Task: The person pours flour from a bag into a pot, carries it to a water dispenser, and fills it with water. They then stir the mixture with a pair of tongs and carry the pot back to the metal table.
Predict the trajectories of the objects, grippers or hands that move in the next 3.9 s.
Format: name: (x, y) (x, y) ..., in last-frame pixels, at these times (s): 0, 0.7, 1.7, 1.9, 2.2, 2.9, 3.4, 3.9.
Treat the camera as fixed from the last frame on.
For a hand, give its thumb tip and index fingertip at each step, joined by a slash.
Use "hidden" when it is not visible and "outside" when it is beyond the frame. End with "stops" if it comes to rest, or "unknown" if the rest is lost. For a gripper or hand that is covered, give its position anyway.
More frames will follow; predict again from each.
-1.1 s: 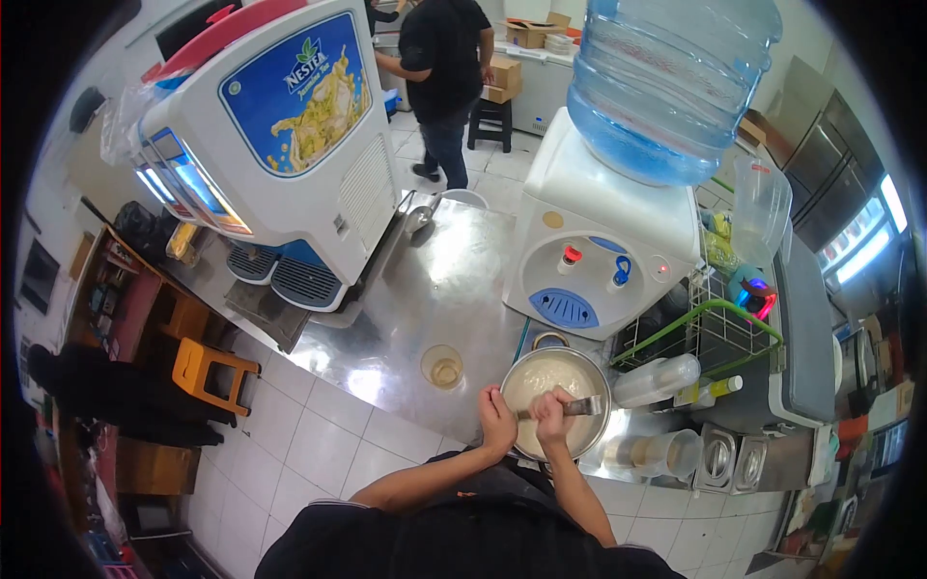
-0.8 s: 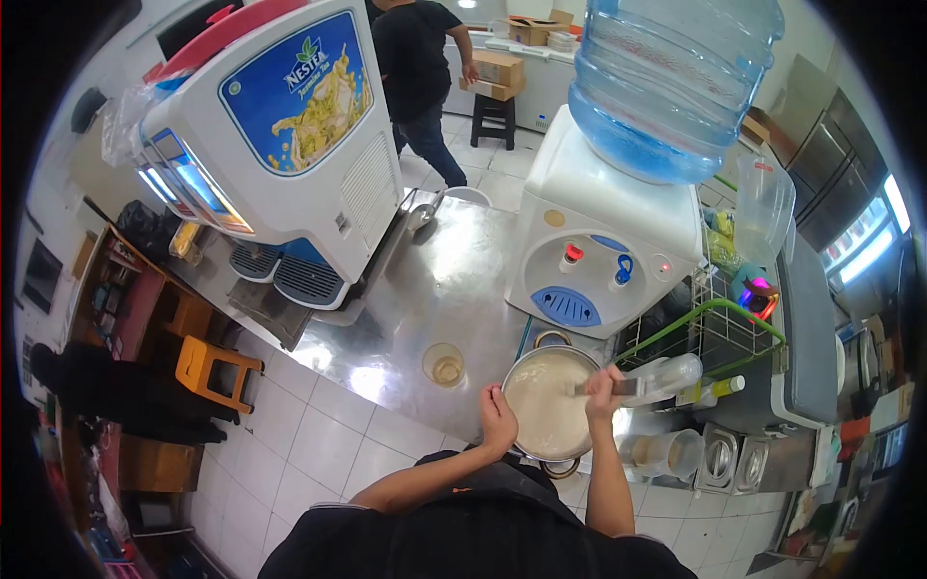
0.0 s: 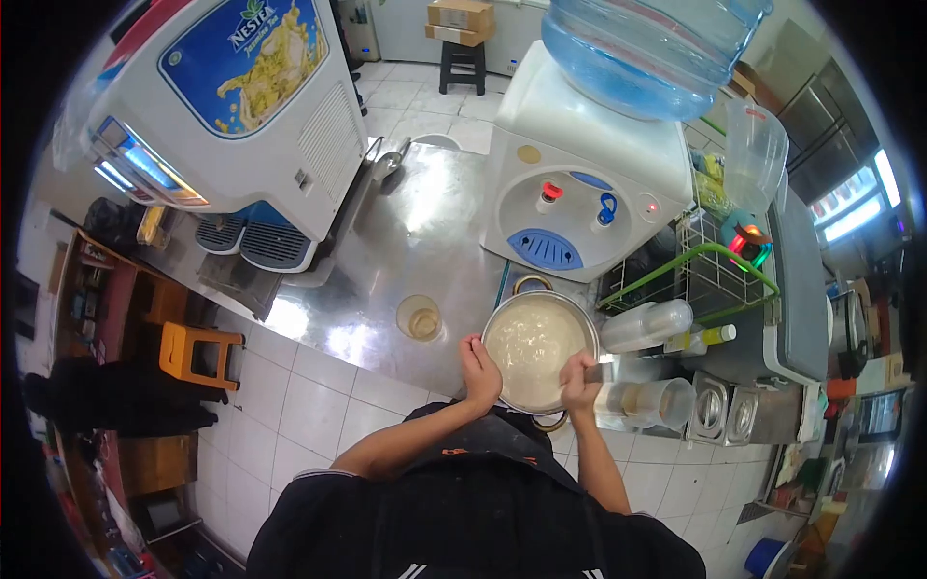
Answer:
steel pot of batter: (539, 352) (539, 351) (535, 355) (545, 361) (538, 406) (626, 574) outside outside
metal tongs: (594, 375) (573, 379) (565, 406) (562, 406) (565, 433) outside outside outside
left hand: (475, 339)/(479, 335) (474, 338)/(478, 335) (555, 292)/(554, 279) (543, 293)/(542, 292) (529, 346)/(528, 349) (644, 527)/(638, 525) (735, 571)/(733, 569) (774, 564)/(774, 556)
right hand: (575, 354)/(571, 371) (568, 359)/(562, 375) (566, 401)/(581, 389) (572, 400)/(602, 397) (573, 430)/(585, 424) outside outside outside

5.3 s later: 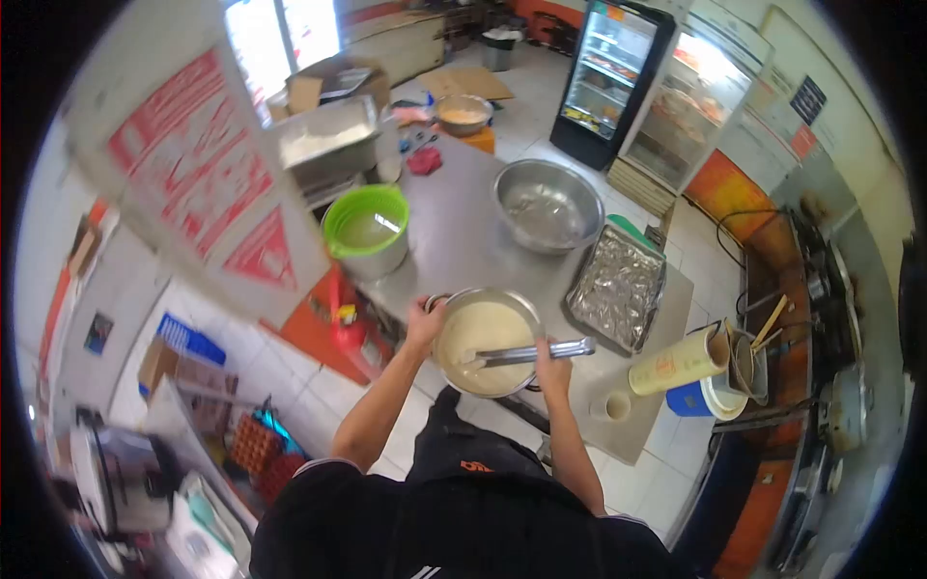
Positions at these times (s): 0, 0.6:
steel pot of batter: (487, 342) (462, 243)
metal tongs: (527, 353) (475, 248)
left hand: (444, 298)/(433, 293) (454, 198)/(450, 198)
right hand: (541, 336)/(543, 339) (484, 247)/(503, 234)

